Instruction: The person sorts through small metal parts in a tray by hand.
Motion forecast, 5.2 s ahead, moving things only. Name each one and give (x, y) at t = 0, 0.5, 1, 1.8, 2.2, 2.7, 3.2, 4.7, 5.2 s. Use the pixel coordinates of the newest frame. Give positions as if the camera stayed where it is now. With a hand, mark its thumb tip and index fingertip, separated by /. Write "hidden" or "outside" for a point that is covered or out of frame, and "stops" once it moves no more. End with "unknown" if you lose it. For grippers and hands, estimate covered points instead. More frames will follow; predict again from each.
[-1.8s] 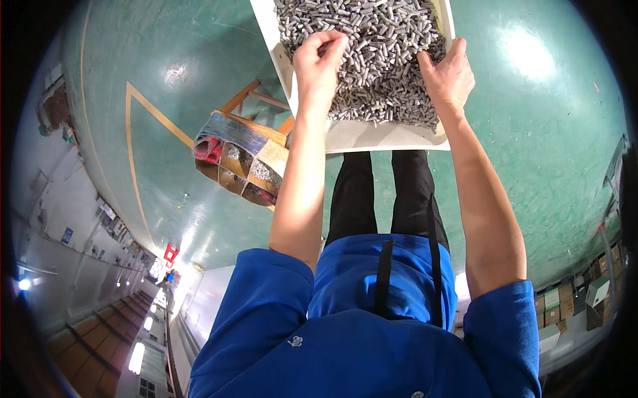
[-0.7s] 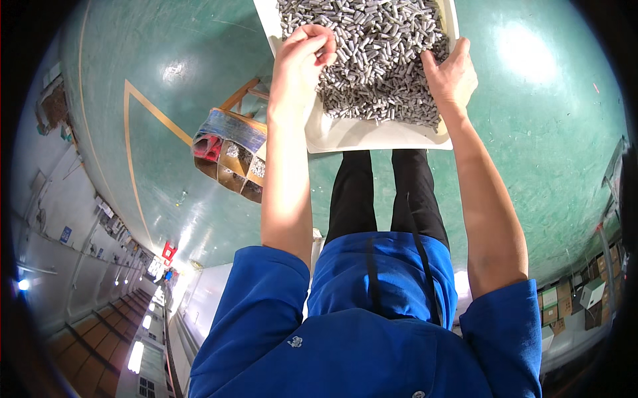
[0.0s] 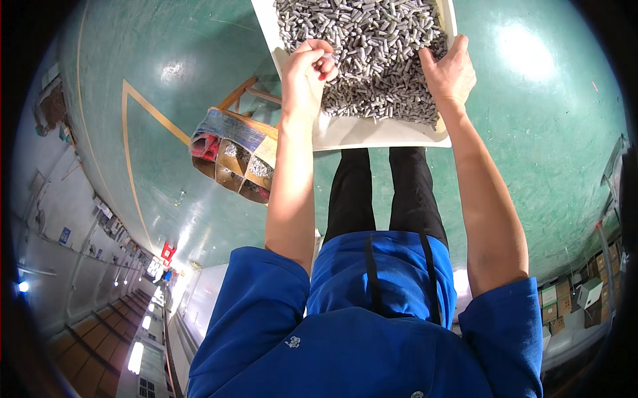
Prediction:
white plastic tray of metal parts: (361, 61) (360, 61) (362, 62) (363, 64) (361, 66) (357, 71) (357, 76) (349, 71) (346, 73)
handful of small grey metal cylinders: (323, 61) (332, 47) (353, 44) (332, 52) (329, 52) (307, 63) (309, 81) (289, 59) (274, 57)
left hand: (318, 49)/(327, 49) (348, 46)/(342, 38) (364, 43)/(359, 34) (331, 35)/(343, 35) (337, 57)/(335, 46) (320, 63)/(317, 52) (320, 79)/(316, 72) (305, 53)/(298, 52) (285, 48)/(280, 46)
right hand: (424, 48)/(453, 45) (422, 48)/(452, 45) (424, 50)/(454, 48) (423, 51)/(451, 49) (420, 52)/(448, 52) (415, 54)/(443, 49) (420, 62)/(433, 53) (416, 58)/(429, 55) (413, 58)/(426, 55)

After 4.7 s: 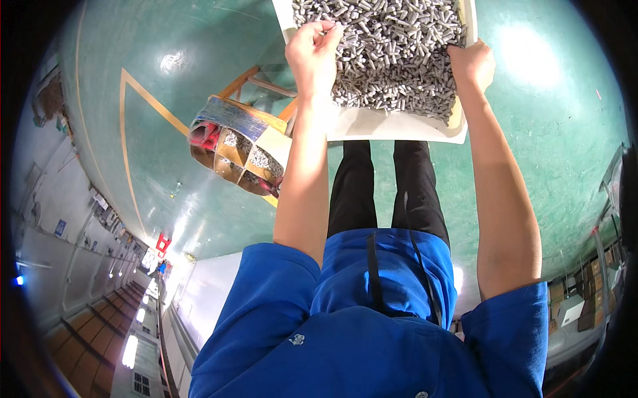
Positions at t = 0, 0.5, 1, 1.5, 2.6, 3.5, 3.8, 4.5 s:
white plastic tray of metal parts: (380, 55) (375, 57) (376, 54) (375, 54) (381, 41) (386, 38) (391, 38) (397, 36)
handful of small grey metal cylinders: (323, 32) (304, 29) (305, 37) (310, 20) outside outside (390, 1) (374, 1)
left hand: (342, 26)/(333, 25) (318, 20)/(311, 18) (299, 24)/(307, 25) (324, 16)/(313, 14) outside outside (408, 2)/outside outside
right hand: (451, 49)/(463, 47) (448, 48)/(460, 47) (448, 47)/(463, 47) (447, 47)/(462, 46) (457, 39)/(468, 35) (462, 37)/(473, 34) (465, 36)/(476, 33) (471, 38)/(480, 35)

